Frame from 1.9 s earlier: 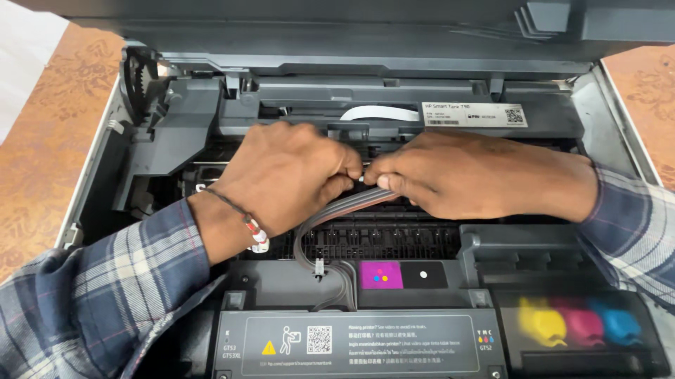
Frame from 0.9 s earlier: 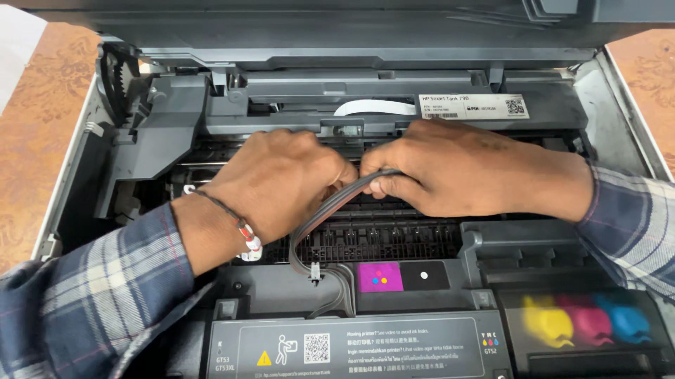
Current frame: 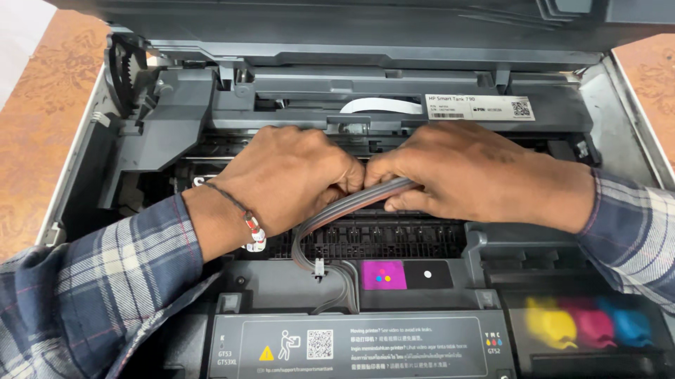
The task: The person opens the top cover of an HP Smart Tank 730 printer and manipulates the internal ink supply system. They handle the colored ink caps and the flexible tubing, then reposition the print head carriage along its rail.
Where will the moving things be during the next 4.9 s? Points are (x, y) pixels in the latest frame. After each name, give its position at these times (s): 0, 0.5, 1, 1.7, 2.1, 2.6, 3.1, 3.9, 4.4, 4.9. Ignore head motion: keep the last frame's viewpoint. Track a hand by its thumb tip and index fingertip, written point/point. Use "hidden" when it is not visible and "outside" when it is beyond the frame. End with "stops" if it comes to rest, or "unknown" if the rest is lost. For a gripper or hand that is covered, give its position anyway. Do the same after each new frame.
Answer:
gray flexible ink tube ribbon: (344, 205) (344, 217) (346, 222) (346, 224) (348, 223) (344, 200) stops
left hand: (341, 190)/(352, 187) (345, 205)/(341, 195) (343, 217)/(331, 198) (345, 213)/(329, 198) (341, 217)/(329, 205) (364, 145)/(372, 156) (368, 133)/(382, 139) (337, 132)/(349, 104) (339, 143)/(364, 78) (342, 147)/(379, 79)
right hand: (388, 220)/(368, 185) (398, 216)/(373, 184) (395, 224)/(385, 198) (402, 229)/(391, 203) (403, 222)/(387, 196) (396, 223)/(385, 190) (393, 233)/(382, 193) (391, 224)/(375, 185) (387, 226)/(372, 187) (386, 226)/(375, 185)

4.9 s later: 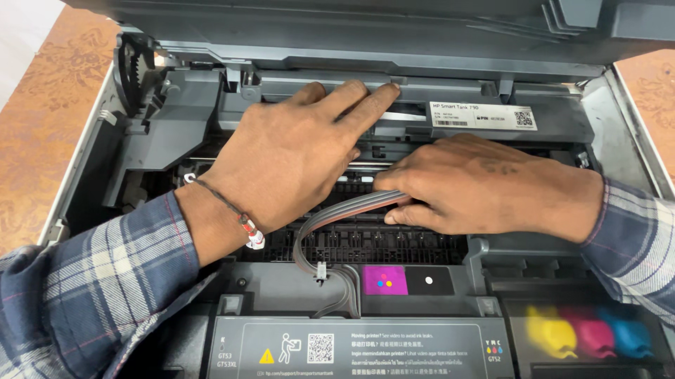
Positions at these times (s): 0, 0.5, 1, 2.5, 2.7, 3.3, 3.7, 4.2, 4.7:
gray flexible ink tube ribbon: (348, 206) (349, 206) (350, 203) (349, 195) (348, 197) (351, 197) (367, 193) (400, 179) (369, 190)
left hand: (349, 149)/(388, 83) (345, 143)/(371, 58) (343, 153)/(373, 54) (329, 139)/(353, 93) (340, 141)/(360, 98) (354, 148)/(363, 102) (378, 158)/(337, 169) (394, 183)/(332, 199) (374, 174)/(322, 194)
right hand: (390, 230)/(379, 189) (389, 229)/(381, 192) (396, 228)/(385, 197) (388, 192)/(371, 161) (393, 200)/(378, 178) (389, 209)/(393, 181) (384, 181)/(415, 163) (398, 121)/(429, 135) (396, 115)/(431, 131)

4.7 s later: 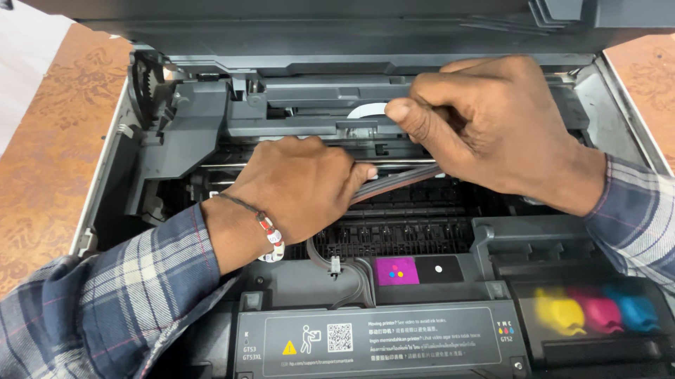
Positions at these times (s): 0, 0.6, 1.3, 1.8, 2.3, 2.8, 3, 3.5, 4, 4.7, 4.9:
gray flexible ink tube ribbon: (369, 189) (359, 201) (355, 194) (361, 207) (364, 217) (367, 224) (365, 233) (362, 233) (363, 232) (359, 216) (361, 220)
left hand: (373, 173)/(324, 196) (372, 220)/(329, 184) (373, 182)/(343, 173) (406, 200)/(348, 186) (398, 221)/(337, 184) (369, 234)/(350, 196) (371, 235)/(358, 195) (378, 236)/(366, 195) (369, 226)/(373, 195) (351, 201)/(353, 177) (354, 200)/(354, 176)
right hand: (391, 115)/(426, 129) (403, 101)/(444, 126) (393, 107)/(448, 125) (380, 143)/(400, 156) (381, 189)/(409, 184) (395, 222)/(397, 196) (402, 224)/(395, 192) (430, 231)/(392, 195) (418, 239)/(384, 196) (403, 205)/(400, 178) (399, 214)/(374, 179)

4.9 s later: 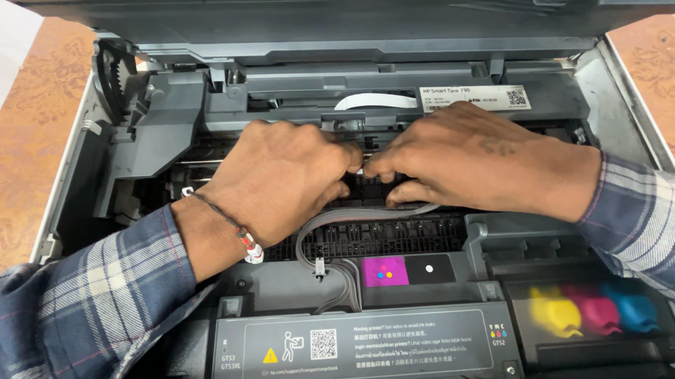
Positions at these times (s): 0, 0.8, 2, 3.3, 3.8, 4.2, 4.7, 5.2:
left hand: (345, 193)/(345, 168) (345, 204)/(323, 185) (337, 201)/(329, 172) (321, 191)/(317, 185) (330, 200)/(312, 187) (328, 202)/(318, 183) (334, 195)/(319, 182) (333, 194)/(315, 189)
right hand: (392, 206)/(366, 170) (390, 184)/(367, 171) (402, 180)/(372, 185) (402, 189)/(409, 191) (413, 181)/(399, 190) (405, 183)/(387, 187) (395, 187)/(372, 184) (392, 188)/(381, 188)

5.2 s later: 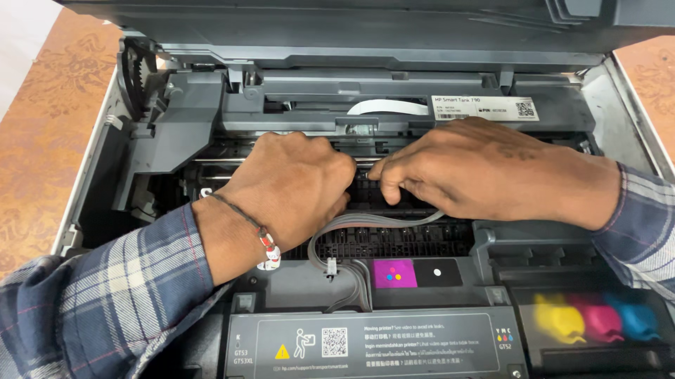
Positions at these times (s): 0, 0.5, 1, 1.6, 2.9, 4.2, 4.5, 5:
left hand: (342, 198)/(324, 192) (343, 204)/(325, 189) (340, 214)/(320, 193) (344, 215)/(326, 191) (336, 210)/(303, 183) (287, 146)/(260, 127) (296, 153)/(258, 126) (301, 160)/(274, 134)
right hand: (401, 194)/(391, 194) (402, 188)/(386, 180) (407, 195)/(375, 173) (404, 206)/(369, 170) (403, 197)/(398, 189) (401, 218)/(408, 189) (415, 231)/(422, 190) (408, 224)/(425, 185)

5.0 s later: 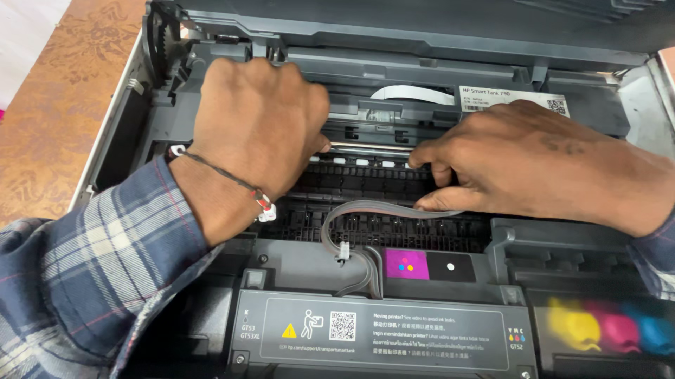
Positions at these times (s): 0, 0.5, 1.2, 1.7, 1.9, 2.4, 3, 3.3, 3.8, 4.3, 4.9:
left hand: (321, 146)/(296, 117) (306, 135)/(303, 138) (323, 143)/(308, 128) (315, 132)/(306, 133) (315, 132)/(311, 135) (325, 148)/(317, 139) (326, 156)/(310, 132) (323, 152)/(309, 133) (320, 147)/(308, 135) (321, 141)/(310, 135) (321, 139)/(311, 136)
right hand: (427, 216)/(446, 179) (428, 212)/(427, 169) (427, 206)/(410, 154) (416, 190)/(409, 154) (413, 182)/(403, 153) (414, 179)/(401, 146) (444, 173)/(365, 155) (446, 168)/(369, 154) (442, 186)/(384, 178) (421, 117)/(405, 138) (441, 136)/(390, 114)

